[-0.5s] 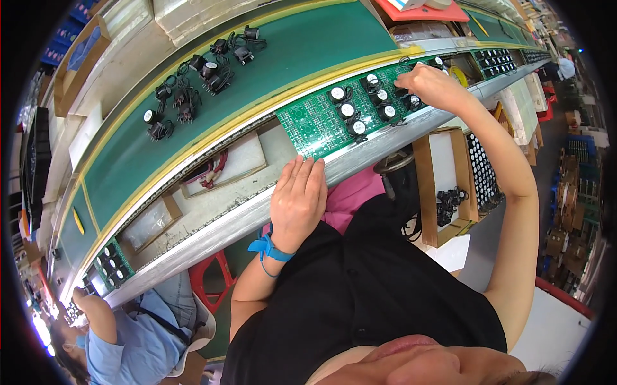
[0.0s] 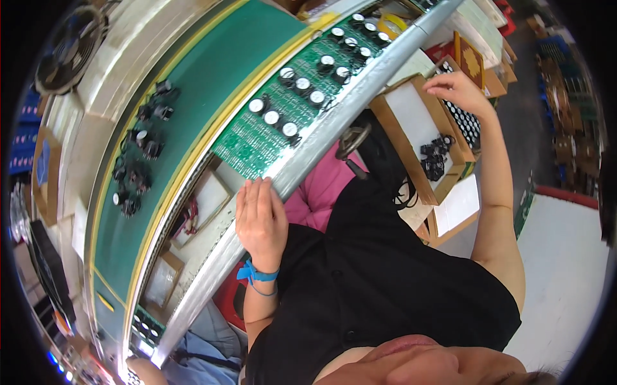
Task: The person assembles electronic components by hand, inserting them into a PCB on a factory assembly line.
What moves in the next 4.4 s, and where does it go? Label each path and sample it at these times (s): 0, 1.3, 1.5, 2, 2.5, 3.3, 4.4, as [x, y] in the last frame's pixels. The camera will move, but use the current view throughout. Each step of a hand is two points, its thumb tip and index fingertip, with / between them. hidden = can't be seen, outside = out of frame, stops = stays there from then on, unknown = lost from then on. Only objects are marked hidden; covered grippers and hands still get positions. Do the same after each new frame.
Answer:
black cylindrical component with white top and wire: hidden [425, 111] [401, 78] [325, 51] [326, 49] [329, 43] [329, 43]
right hand: [431, 92]/[425, 89] [428, 107]/[427, 98] [407, 77]/[402, 67] [323, 51]/[313, 44] [320, 50]/[314, 40] [416, 69]/[410, 65] [454, 139]/[452, 131]

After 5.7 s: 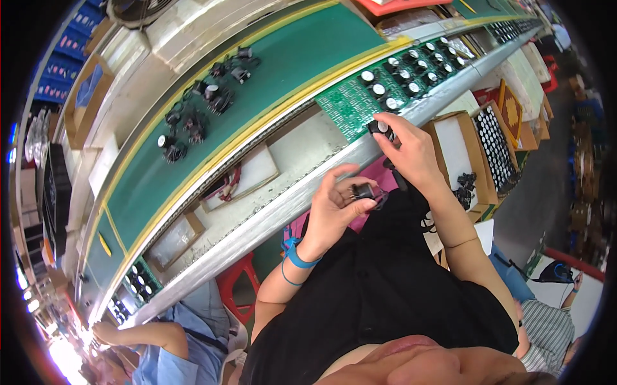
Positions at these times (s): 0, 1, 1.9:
black cylindrical component with white top and wire: [380, 127] [366, 121] [367, 117]
right hand: [377, 140]/[376, 118] [370, 127]/[364, 113] [370, 124]/[365, 109]

